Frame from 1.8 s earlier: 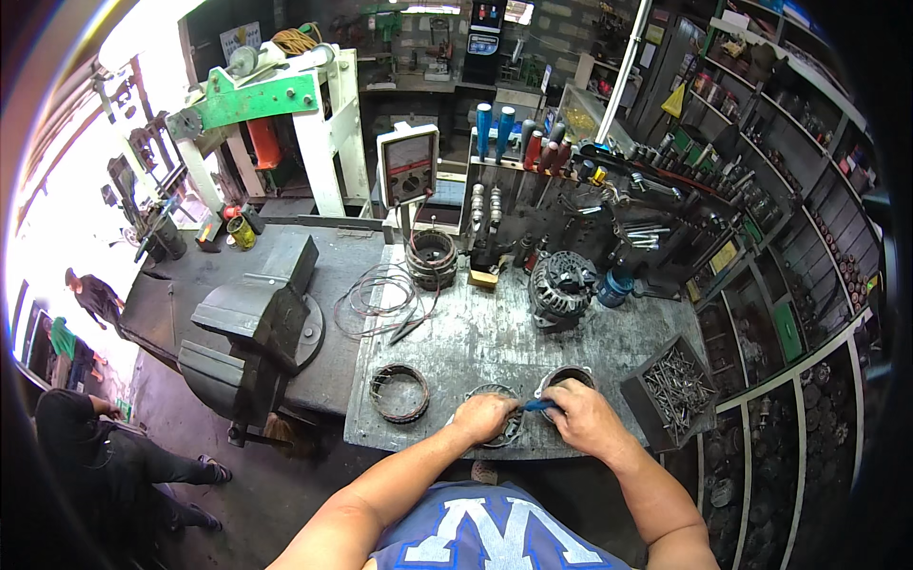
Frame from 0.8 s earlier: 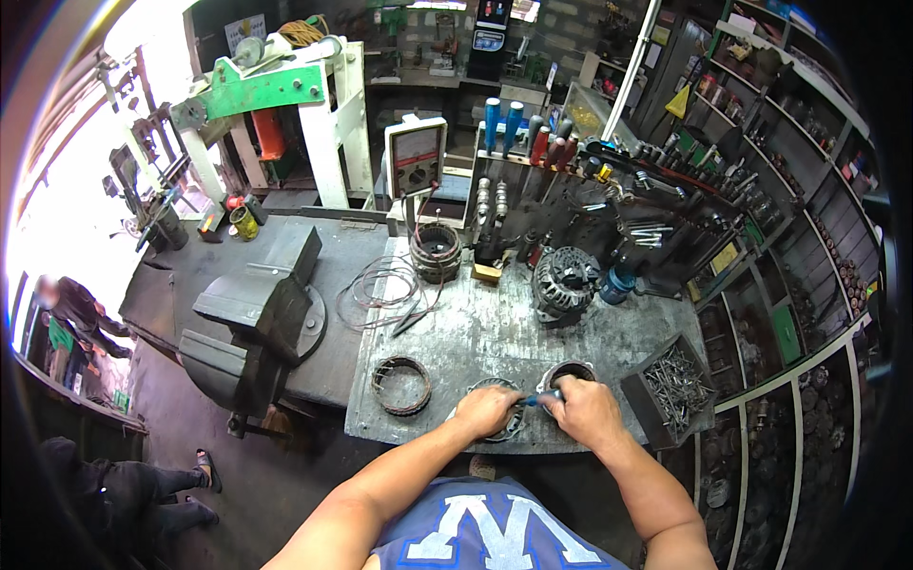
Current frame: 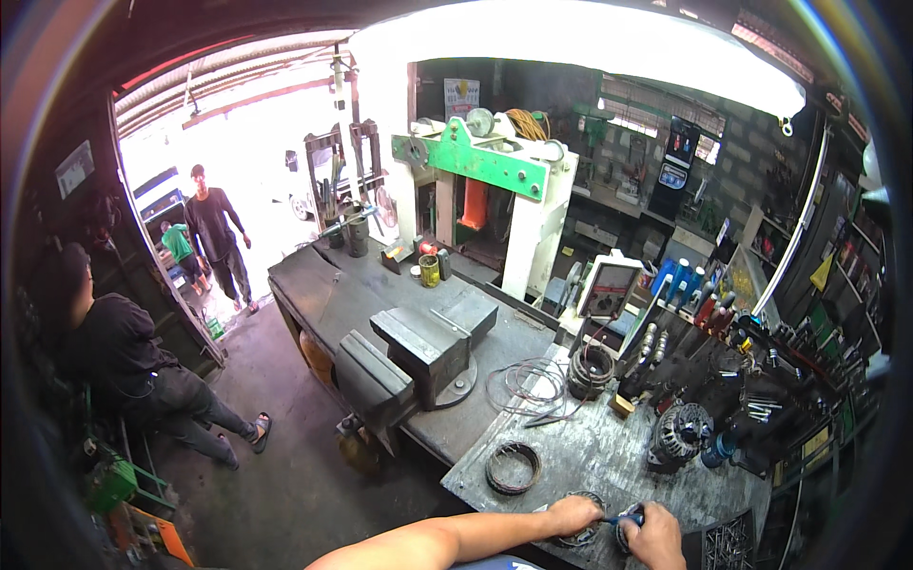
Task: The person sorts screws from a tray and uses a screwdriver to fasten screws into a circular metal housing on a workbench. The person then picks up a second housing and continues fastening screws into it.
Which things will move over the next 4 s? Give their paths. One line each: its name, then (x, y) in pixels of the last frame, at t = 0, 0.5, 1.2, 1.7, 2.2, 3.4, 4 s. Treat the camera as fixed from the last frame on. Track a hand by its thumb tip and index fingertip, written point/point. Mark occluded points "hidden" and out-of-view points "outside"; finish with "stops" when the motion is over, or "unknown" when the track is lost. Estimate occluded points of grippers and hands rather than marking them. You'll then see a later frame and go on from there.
left hand: (588, 522)/(593, 519) (589, 522)/(598, 520) (556, 547)/(582, 492) (560, 547)/(589, 495) (567, 544)/(596, 493) (559, 551)/(584, 493) (560, 550)/(587, 495)
right hand: (632, 518)/(642, 513) (628, 524)/(638, 516) (624, 523)/(635, 517) (631, 527)/(640, 513) (641, 517)/(648, 507) (626, 545)/(631, 532) (628, 538)/(634, 532)

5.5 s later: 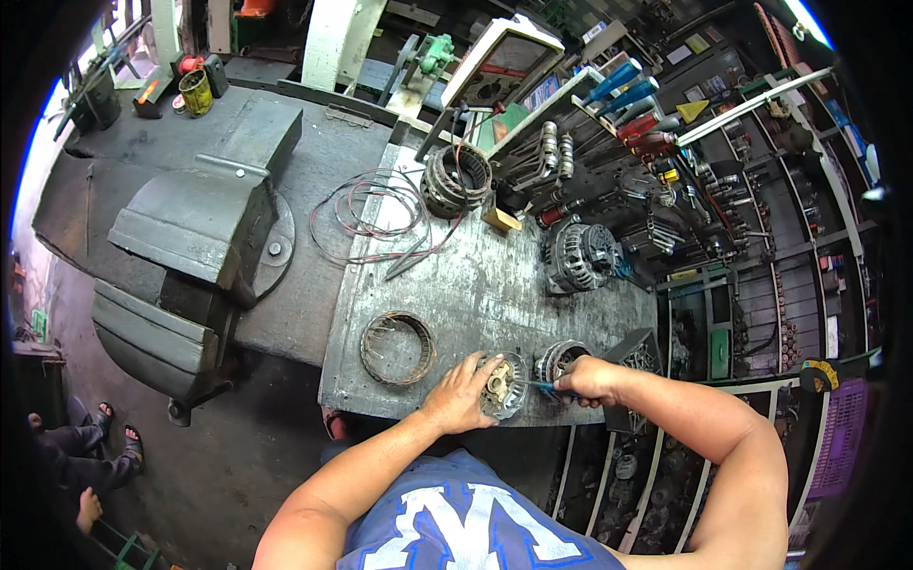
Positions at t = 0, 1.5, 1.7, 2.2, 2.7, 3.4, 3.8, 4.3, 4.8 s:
blue-handled screwdriver: (546, 388) (552, 400) (543, 388) (553, 395) (537, 392) (612, 380) (575, 384) (589, 393) (556, 403)
slotted silver alternator housing: (496, 386) (498, 386) (497, 386) (497, 387) (490, 386) (471, 371) (454, 360) (466, 366) (464, 400)
left hand: (492, 421)/(499, 353) (490, 421)/(496, 353) (491, 424)/(495, 355) (489, 423)/(495, 355) (479, 421)/(484, 353) (458, 368)/(468, 352) (411, 348)/(465, 360) (446, 383)/(460, 360) (451, 432)/(463, 381)
right hand: (556, 388)/(561, 393) (551, 399)/(553, 408) (563, 405)/(559, 389) (549, 387)/(555, 399) (551, 404)/(554, 398) (614, 392)/(606, 379) (579, 401)/(573, 387) (595, 404)/(603, 392) (552, 409)/(565, 391)

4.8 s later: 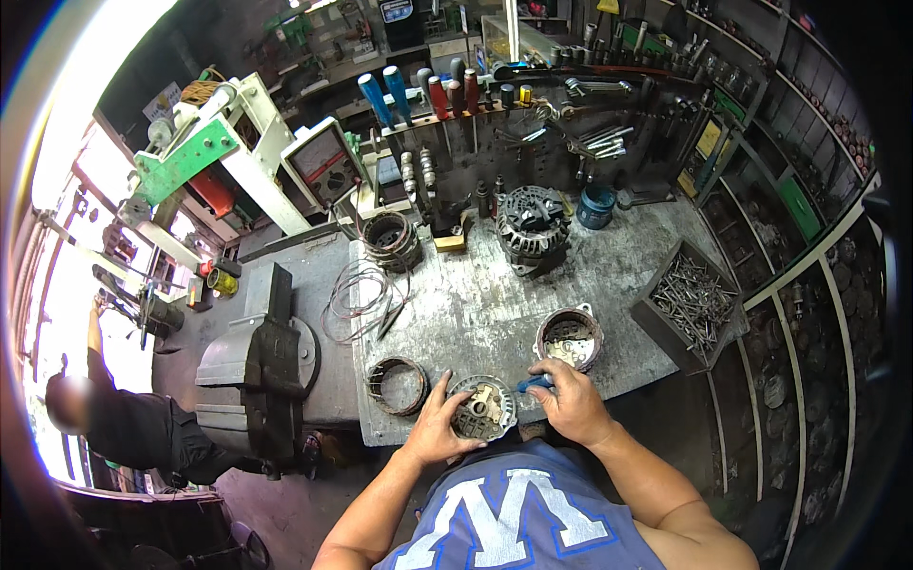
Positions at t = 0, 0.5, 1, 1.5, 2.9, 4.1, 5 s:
blue-handled screwdriver: (529, 383) (522, 391) (518, 402) hidden hidden (503, 427) hidden
slotted silver alternator housing: (481, 409) (491, 405) (494, 408) (490, 415) (491, 413) (484, 413) (469, 426)
left hand: (481, 441)/(472, 393) (493, 403)/(495, 392) (505, 409)/(505, 387) (494, 430)/(502, 407) (498, 429)/(502, 414) (490, 433)/(496, 410) (466, 429)/(468, 418)
right hand: (529, 391)/(535, 368) (525, 400)/(526, 380) (507, 418)/(505, 409) (502, 436)/(509, 430) (511, 445)/(514, 433) (495, 451)/(498, 437) (454, 455)/(454, 439)

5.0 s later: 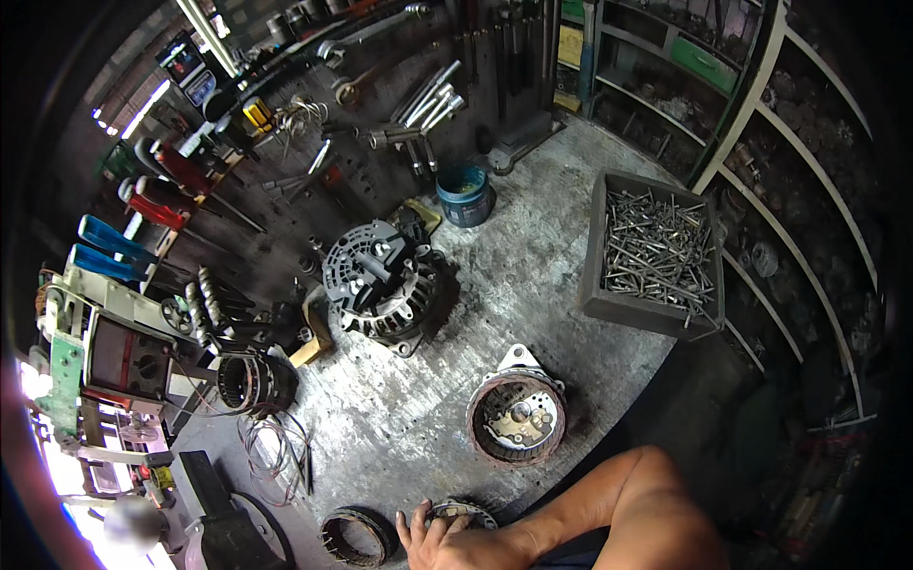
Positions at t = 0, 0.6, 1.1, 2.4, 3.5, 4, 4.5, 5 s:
blue-handled screwdriver: hidden hidden outside (463, 522) hidden hidden (475, 497) (469, 503)
slotted silver alternator housing: (462, 526) (454, 518) (456, 519) (474, 510) hidden hidden (457, 483) (455, 489)
left hand: (461, 531)/(456, 517) (467, 528)/(452, 506) (467, 534)/(458, 515) (481, 501)/(473, 482) (482, 461)/(472, 450) (481, 456)/(474, 448) (469, 478)/(460, 468) (472, 485)/(468, 470)
right hand: outside outside outside (455, 546)/(458, 535) (482, 495)/(473, 467) (488, 513)/(452, 493) (501, 490)/(466, 476) (484, 504)/(437, 482)

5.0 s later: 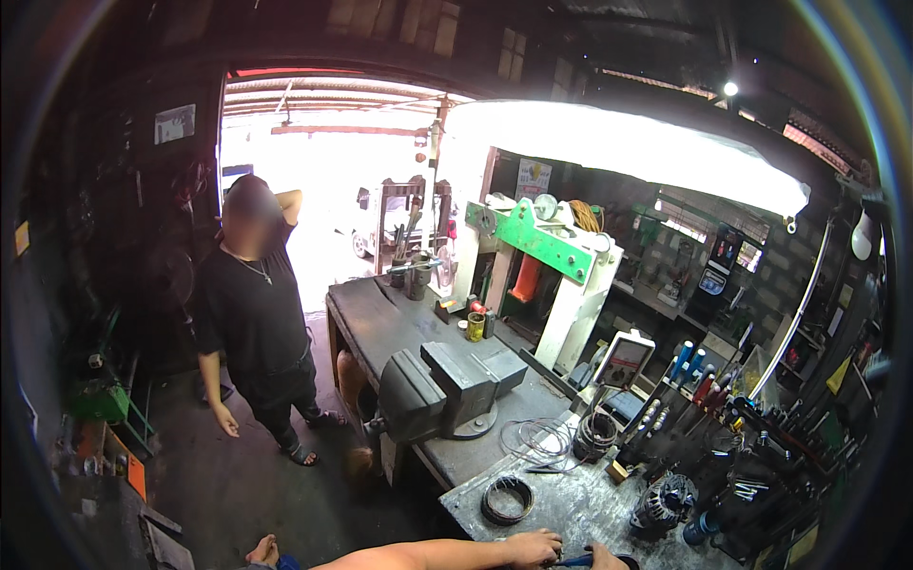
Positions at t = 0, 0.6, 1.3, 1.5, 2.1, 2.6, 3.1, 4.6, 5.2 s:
right hand: (574, 569)/(591, 544) (583, 567)/(600, 543) (585, 569)/(581, 548) (584, 567)/(592, 537) (579, 569)/(579, 557) outside/(594, 564) outside/(593, 547) (581, 569)/(591, 546) (584, 569)/(593, 553)

